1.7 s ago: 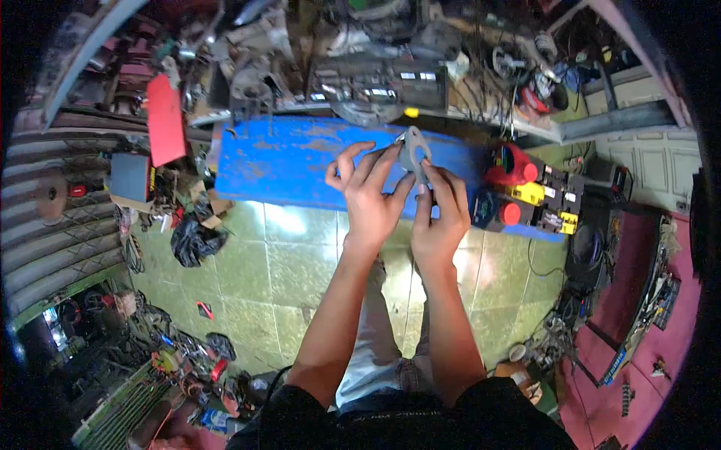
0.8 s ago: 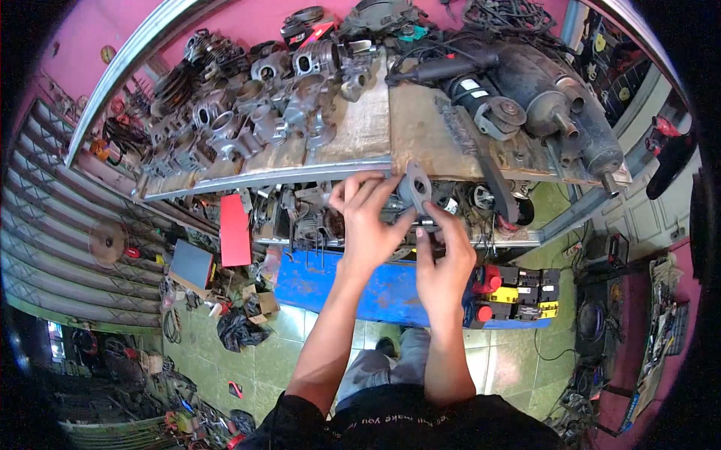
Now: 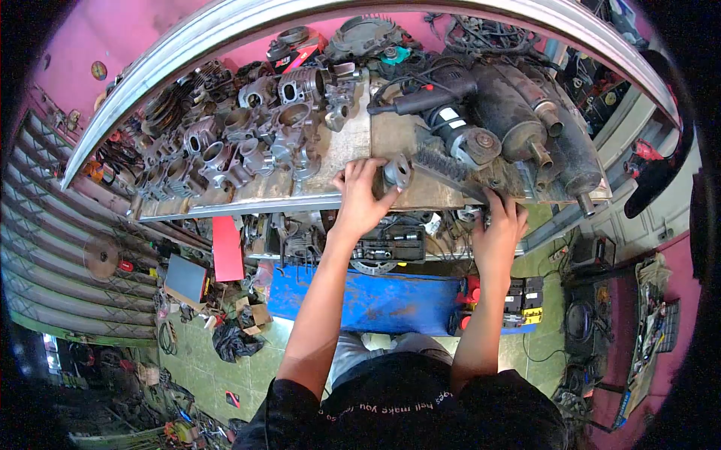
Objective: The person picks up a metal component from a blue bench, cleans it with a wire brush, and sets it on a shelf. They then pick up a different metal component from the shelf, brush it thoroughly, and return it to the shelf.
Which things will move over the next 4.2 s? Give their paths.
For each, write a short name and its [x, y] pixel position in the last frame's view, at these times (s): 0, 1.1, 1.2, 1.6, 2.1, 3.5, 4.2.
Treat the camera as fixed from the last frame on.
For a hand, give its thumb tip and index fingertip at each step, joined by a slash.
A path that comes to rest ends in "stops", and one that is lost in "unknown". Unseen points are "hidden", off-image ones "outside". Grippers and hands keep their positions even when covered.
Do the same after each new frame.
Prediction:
long-handled wire brush: [451, 178] [427, 178] [418, 168] [420, 194] [422, 202] [420, 182] [426, 209]
right hand: [481, 217]/[490, 190] [438, 231]/[446, 191] [427, 215]/[435, 172] [437, 255]/[438, 198] [439, 265]/[440, 209] [438, 242]/[436, 188] [445, 271]/[448, 221]

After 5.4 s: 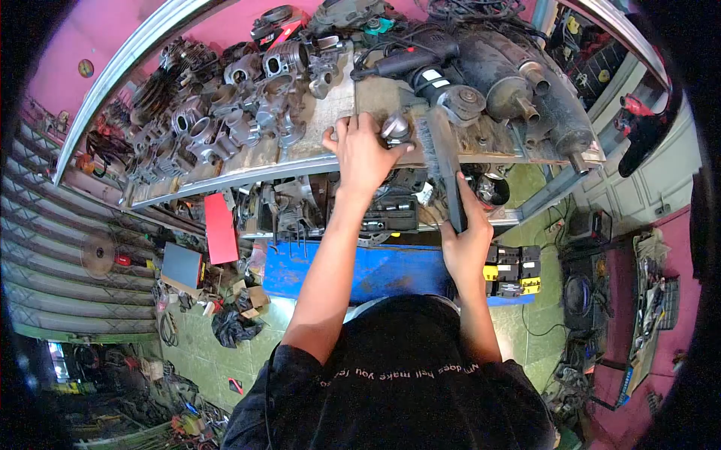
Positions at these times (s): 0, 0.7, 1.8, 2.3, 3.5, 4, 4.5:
long-handled wire brush: [444, 163] [426, 140] [428, 160] [425, 159] [442, 177] [434, 171] [417, 162]
left hand: [404, 147]/[374, 128] [405, 150]/[385, 112] [398, 149]/[387, 116] [397, 150]/[385, 116] [394, 152]/[383, 105] [393, 150]/[387, 114] [395, 150]/[385, 119]
right hand: [449, 221]/[462, 173] [419, 197]/[440, 148] [422, 217]/[444, 171] [419, 218]/[442, 170] [442, 232]/[463, 182] [432, 225]/[453, 177] [403, 224]/[432, 174]

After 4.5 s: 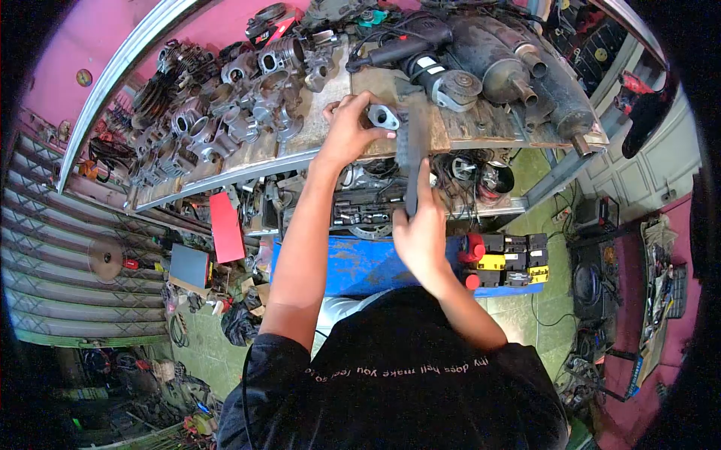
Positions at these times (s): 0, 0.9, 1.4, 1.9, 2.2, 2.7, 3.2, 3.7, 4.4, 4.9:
long-handled wire brush: [415, 148] [415, 140] [443, 156] [416, 133] [416, 156] [413, 157] [422, 163] [432, 149] [421, 135] [446, 155]
right hand: [403, 212]/[431, 160] [406, 198]/[430, 146] [442, 208]/[461, 161] [413, 182]/[432, 140] [415, 208]/[430, 160] [405, 209]/[428, 158] [421, 222]/[438, 171] [429, 200]/[449, 155] [418, 183]/[436, 142] [452, 209]/[467, 162]

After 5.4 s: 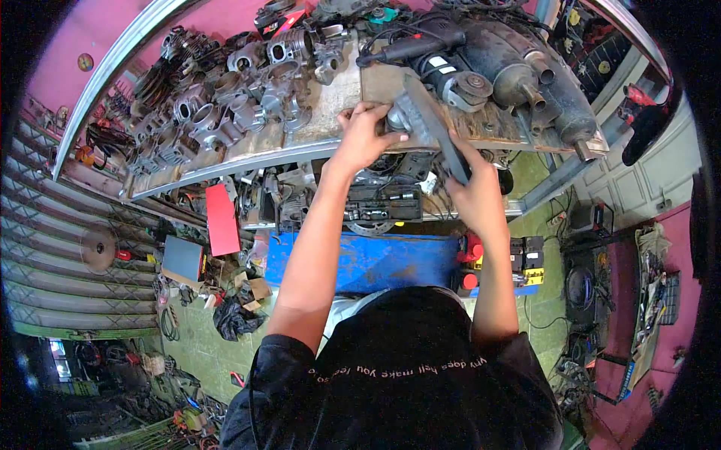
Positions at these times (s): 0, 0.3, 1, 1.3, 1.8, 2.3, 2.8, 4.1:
small grey metal flanged pipe fitting: [398, 117] [396, 118] [399, 115] [392, 118] [346, 112] [343, 105] [334, 92] [321, 86]
long-handled wire brush: [434, 126] [422, 118] [446, 150] [450, 136] [437, 119] [421, 121] stops
left hand: [405, 141]/[391, 107] [406, 141]/[390, 109] [406, 139]/[390, 105] [399, 141]/[379, 112] [352, 132]/[336, 105] [333, 125]/[321, 103] [326, 118]/[313, 98] [376, 132]/[368, 108]
right hand: [452, 179]/[453, 131] [445, 171]/[444, 125] [459, 204]/[466, 158] [467, 174]/[471, 141] [463, 149]/[469, 128] [345, 121]/[345, 104] [327, 104]/[330, 91] [431, 143]/[428, 118]

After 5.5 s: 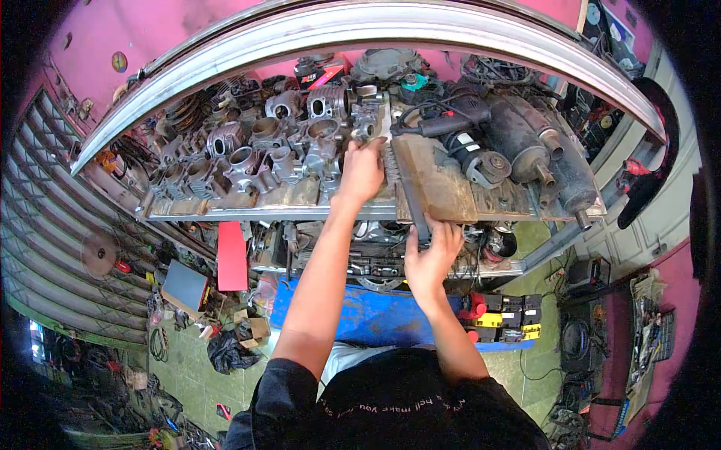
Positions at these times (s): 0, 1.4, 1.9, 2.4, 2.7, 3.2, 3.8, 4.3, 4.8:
long-handled wire brush: [404, 186] [420, 178] [422, 199] [292, 205] [198, 218] [165, 207] [168, 208] [165, 209] [160, 208]
left hand: [375, 161]/[383, 139] [405, 171]/[406, 153] [404, 197]/[404, 177] [278, 218]/[263, 199] [194, 229]/[180, 222] [162, 218]/[153, 216] [167, 216]/[159, 216] [167, 219]/[158, 216] [158, 217]/[154, 214]
right hand: [415, 230]/[426, 217] [418, 214]/[432, 201] [427, 256]/[441, 236] [337, 261]/[336, 239] [238, 237]/[228, 220] [188, 210]/[181, 200] [191, 208]/[184, 198] [193, 210]/[183, 200] [184, 220]/[177, 210]

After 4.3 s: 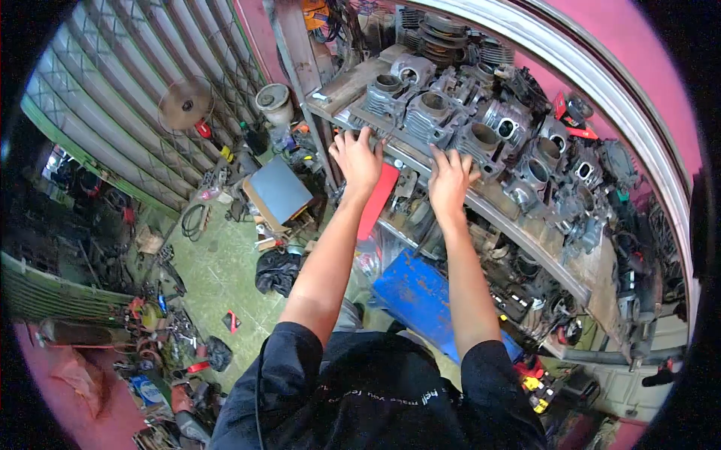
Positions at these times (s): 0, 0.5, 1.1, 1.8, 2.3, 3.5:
long-handled wire brush: [394, 135] [386, 128] [349, 82] [358, 74] stops
left hand: [379, 143]/[367, 131] [371, 135]/[366, 126] [349, 76]/[351, 67] [361, 66]/[362, 67] [358, 70]/[361, 68] [357, 82]/[355, 75]
right hand: [435, 164]/[432, 147] [420, 169]/[420, 152] [342, 115]/[353, 106] [335, 100]/[345, 96] [334, 105]/[344, 98] [339, 113]/[347, 100]

